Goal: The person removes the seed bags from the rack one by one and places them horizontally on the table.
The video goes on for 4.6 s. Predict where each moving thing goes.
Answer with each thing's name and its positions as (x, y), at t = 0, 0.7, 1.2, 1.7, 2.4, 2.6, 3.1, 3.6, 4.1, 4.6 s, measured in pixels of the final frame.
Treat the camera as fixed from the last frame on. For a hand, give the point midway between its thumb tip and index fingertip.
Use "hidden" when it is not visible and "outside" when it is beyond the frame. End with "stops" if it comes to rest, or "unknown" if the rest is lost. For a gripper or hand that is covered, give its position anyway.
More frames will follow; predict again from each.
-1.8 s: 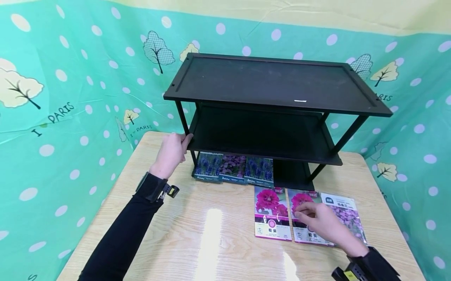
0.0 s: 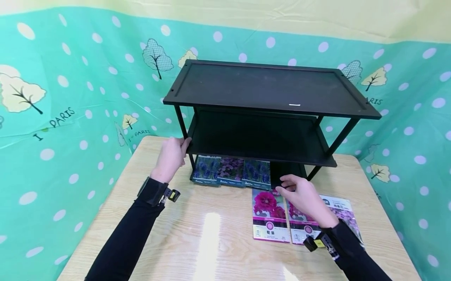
blue lavender seed packet: (257, 173) (257, 173) (257, 173) (256, 173) (256, 173) (258, 172) (257, 174) (264, 174) (270, 172) (270, 177)
right hand: (281, 185) (273, 184) (269, 185) (269, 185) (269, 190) (270, 189) (273, 189) (279, 187) (286, 184) (289, 192)

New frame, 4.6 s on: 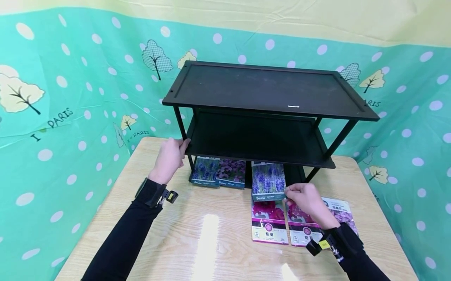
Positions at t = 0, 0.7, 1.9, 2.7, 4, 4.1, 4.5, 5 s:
blue lavender seed packet: (268, 179) (261, 194) (239, 214) (233, 212) stops
right hand: (288, 194) (282, 212) (255, 227) (249, 220) (251, 182) (250, 181) (245, 181) (244, 181)

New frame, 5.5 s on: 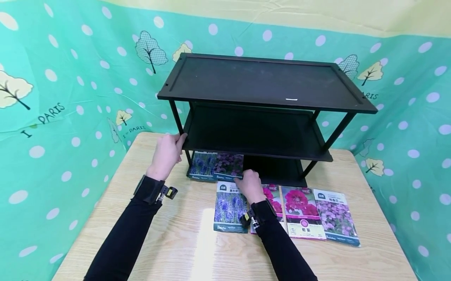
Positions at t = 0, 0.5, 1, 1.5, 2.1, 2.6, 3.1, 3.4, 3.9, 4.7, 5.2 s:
right hand: (239, 181) (240, 180) (240, 180) (240, 181) (241, 181) (240, 181) (241, 180) (243, 180) (245, 182) (246, 178) (250, 178)

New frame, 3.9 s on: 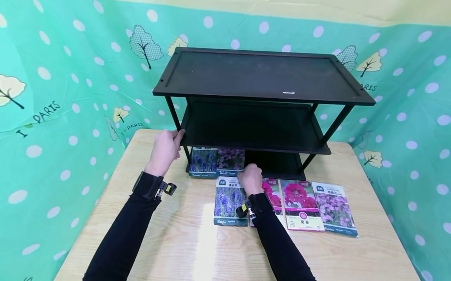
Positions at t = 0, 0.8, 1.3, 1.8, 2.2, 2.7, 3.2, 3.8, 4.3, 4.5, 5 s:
purple flower seed packet: (230, 160) (231, 162) (236, 163) (232, 165) (228, 167) (219, 179) (219, 184) (227, 180) (212, 187) (211, 189) (209, 202)
right hand: (244, 177) (245, 174) (249, 174) (247, 179) (243, 184) (235, 198) (236, 203) (244, 201) (232, 203) stops

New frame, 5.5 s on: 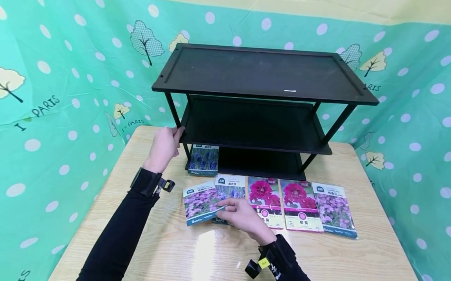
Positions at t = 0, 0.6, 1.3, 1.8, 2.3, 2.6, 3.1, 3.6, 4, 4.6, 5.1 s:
purple flower seed packet: (202, 203) (197, 195) (195, 194) (197, 197) stops
right hand: (216, 212) (206, 213) (205, 214) (221, 196) (219, 180) (215, 170) (215, 163) (211, 167) (210, 167) (212, 176) (213, 174)

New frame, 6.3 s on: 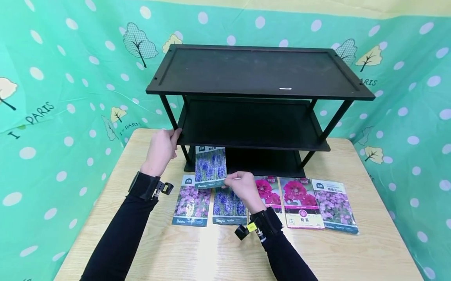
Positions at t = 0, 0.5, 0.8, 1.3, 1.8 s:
blue lavender seed packet: (210, 165) (204, 180) (197, 187) (184, 193) (169, 197)
right hand: (226, 183) (219, 202) (210, 208) (194, 213) (179, 215)

